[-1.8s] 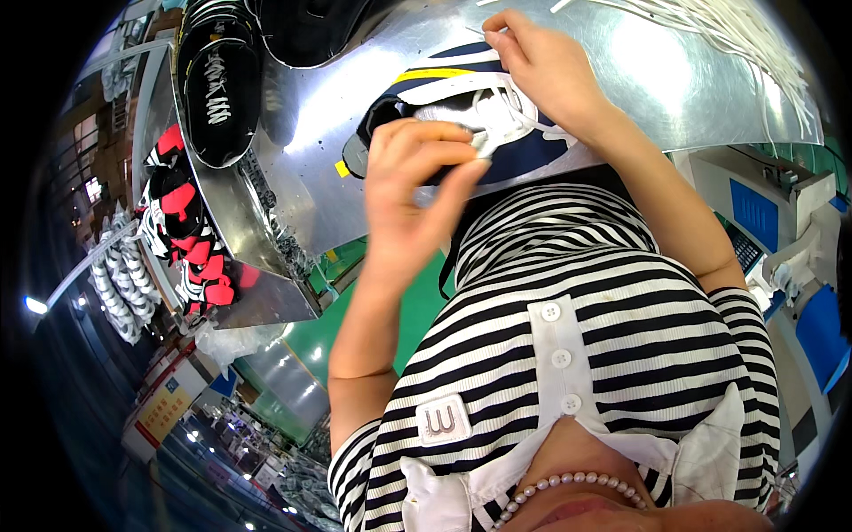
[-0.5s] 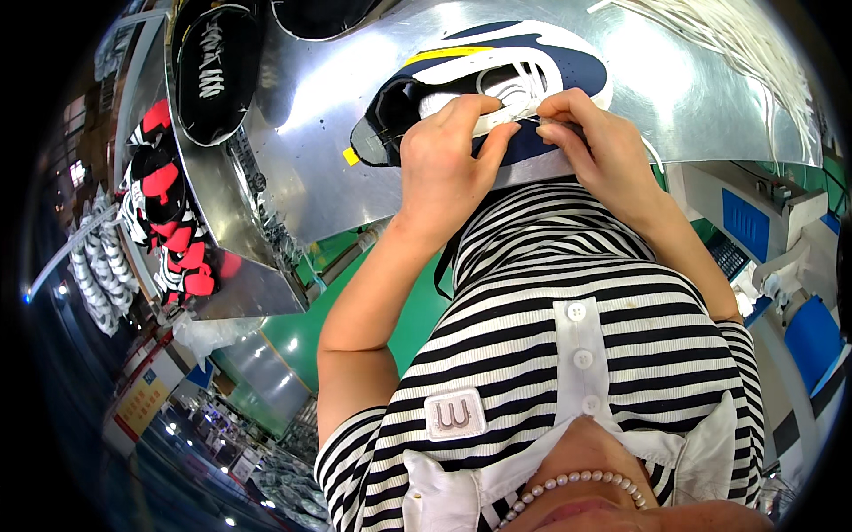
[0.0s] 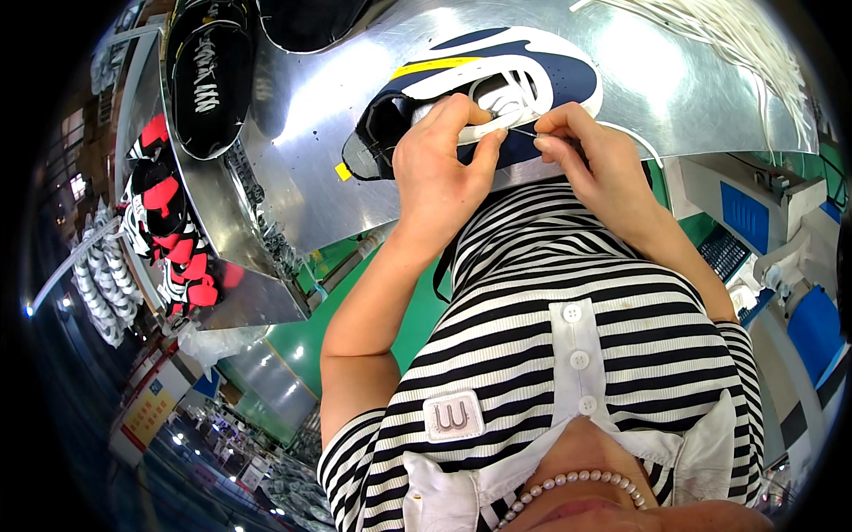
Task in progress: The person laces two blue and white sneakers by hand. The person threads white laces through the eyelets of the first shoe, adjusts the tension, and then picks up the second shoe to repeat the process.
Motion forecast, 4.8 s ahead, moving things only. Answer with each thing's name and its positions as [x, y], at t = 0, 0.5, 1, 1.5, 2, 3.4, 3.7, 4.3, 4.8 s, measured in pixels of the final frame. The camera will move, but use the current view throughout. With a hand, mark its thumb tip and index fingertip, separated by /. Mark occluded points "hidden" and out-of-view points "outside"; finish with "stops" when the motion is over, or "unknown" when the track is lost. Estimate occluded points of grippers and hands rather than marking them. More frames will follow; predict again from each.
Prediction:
navy and white sneaker upper with yellow stripe: [474, 96] [467, 102] [471, 105] [475, 99] [469, 101] [501, 117] [499, 103] [510, 139] [513, 141]
white shoelace: [513, 97] [499, 92] [498, 94] [500, 87] [497, 89] [537, 165] [529, 134] [554, 157] [548, 151]
small metal lacing hook tool: [539, 136] [544, 136] [537, 134] [542, 132] [544, 133] [544, 138] [533, 125] [558, 100] [579, 143]
left hand: [501, 136]/[480, 127] [502, 148]/[493, 133] [504, 143]/[479, 130] [495, 134]/[479, 117] [499, 141]/[491, 119] [515, 171]/[510, 167] [523, 165]/[512, 164] [529, 121]/[476, 80] [529, 120]/[491, 84]
right hand: [541, 143]/[547, 130] [529, 138]/[540, 115] [524, 136]/[533, 113] [531, 136]/[534, 106] [526, 135]/[534, 105] [538, 150]/[532, 136] [550, 119]/[536, 107] [533, 104]/[522, 94] [561, 159]/[519, 109]

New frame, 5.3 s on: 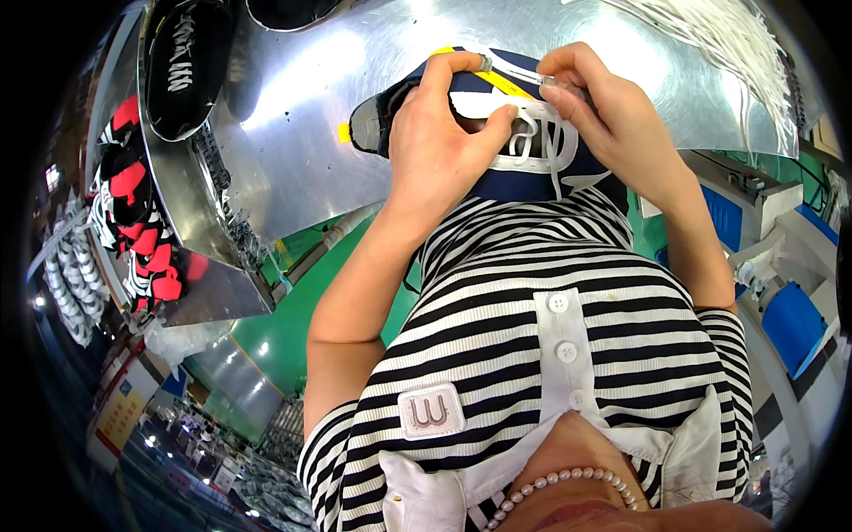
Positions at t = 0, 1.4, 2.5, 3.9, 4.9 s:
navy and white sneaker upper with yellow stripe: [493, 125] [494, 118] [498, 82] stops
white shoelace: [535, 138] [536, 136] [522, 102] [520, 89] [521, 103]
small metal lacing hook tool: [562, 88] [562, 111] hidden [530, 83] hidden
left hand: [507, 112]/[473, 66] [517, 109]/[470, 63] [501, 73]/[461, 37] [497, 91]/[467, 48] [496, 94]/[471, 56]
right hand: [542, 96]/[542, 71] [550, 114]/[554, 105] [526, 77]/[535, 54] [525, 91]/[530, 67] [524, 99]/[540, 79]

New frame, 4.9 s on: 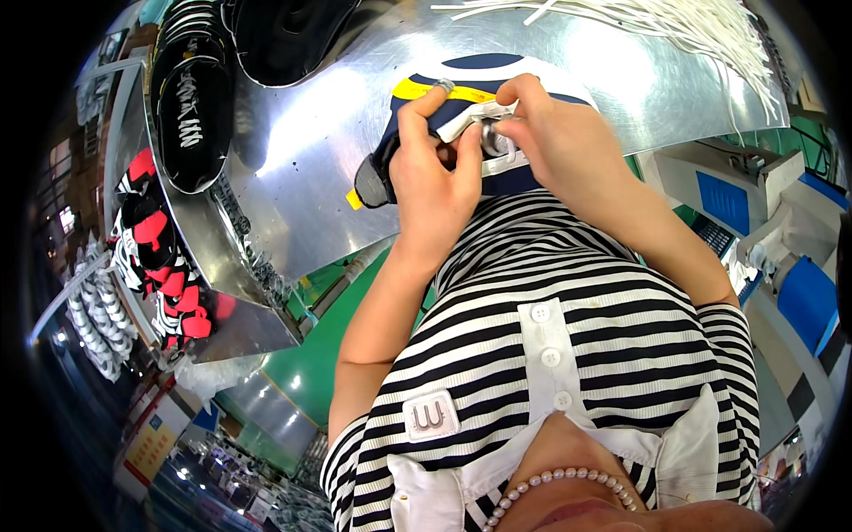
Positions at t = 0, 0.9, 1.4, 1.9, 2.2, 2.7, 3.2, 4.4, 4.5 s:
navy and white sneaker upper with yellow stripe: [477, 122] [464, 112] [464, 72] [477, 32] outside [470, 28] [481, 81] [487, 96] [489, 95]
white shoelace: [498, 133] [502, 110] [503, 68] [532, 51] [572, 47] [536, 74] [522, 69] [528, 86] [530, 86]
small metal lacing hook tool: hidden [564, 81] [550, 223] [591, 101] [626, 106] [593, 207] [557, 66] hidden hidden
left hand: [474, 128]/[446, 96] [437, 140]/[406, 102] [475, 93]/[476, 71] [506, 91]/[514, 73] [510, 91]/[521, 57] [492, 83]/[491, 59] [508, 110]/[494, 87] [522, 131]/[511, 120] [518, 130]/[507, 120]
right hand: [500, 128]/[512, 107] [524, 93]/[537, 74] [553, 209]/[552, 204] [549, 101]/[549, 94] [590, 127]/[548, 148] [557, 204]/[541, 199] [524, 65]/[517, 50] [527, 117]/[543, 102] [537, 126]/[551, 107]

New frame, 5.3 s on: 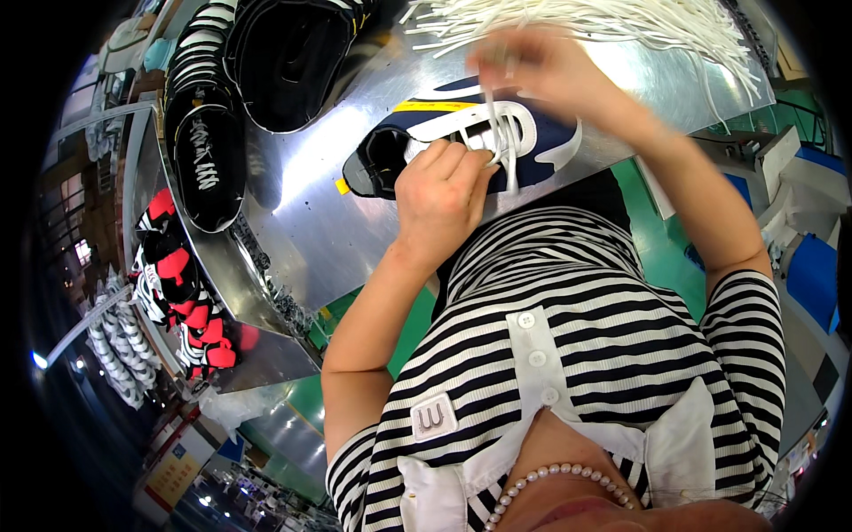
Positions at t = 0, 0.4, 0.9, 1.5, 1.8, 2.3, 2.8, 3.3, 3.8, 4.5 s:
white shoelace: [503, 136] [497, 134] [486, 133] [495, 135] [498, 141] [497, 142] [496, 148] [494, 139] [489, 151] [488, 130]
small metal lacing hook tool: [503, 57] [536, 86] [506, 88] [516, 82] [521, 97] [515, 98] [518, 99] [520, 99] [523, 100] [514, 179]
left hand: [490, 167]/[488, 157] [481, 142]/[442, 101] [454, 108]/[436, 97] [467, 124]/[451, 101] [482, 119]/[441, 95] [485, 128]/[444, 98] [471, 133]/[449, 104] [462, 132]/[430, 95] [461, 156]/[435, 109] [454, 115]/[431, 92]
right hand: [494, 74]/[480, 61] [503, 103]/[496, 93] [479, 109]/[474, 97] [488, 108]/[480, 94] [496, 121]/[487, 105] [493, 107]/[492, 90] [505, 129]/[510, 118] [499, 107]/[501, 91] [501, 106]/[497, 88] [495, 195]/[477, 178]

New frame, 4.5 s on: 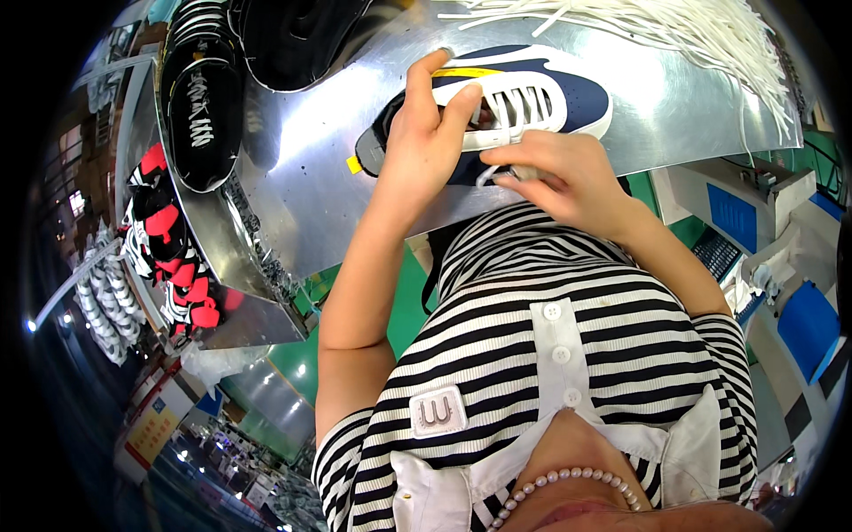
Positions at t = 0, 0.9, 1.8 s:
navy and white sneaker upper with yellow stripe: [486, 113] [478, 130] [489, 130]
white shoelace: [509, 117] [491, 121] [516, 125]
small metal lacing hook tool: [530, 173] [538, 114] [541, 163]
left hand: [474, 96]/[452, 67] [493, 160]/[475, 143] [498, 167]/[496, 149]
right hand: [507, 186]/[490, 166] [504, 120]/[507, 108] [540, 161]/[547, 148]

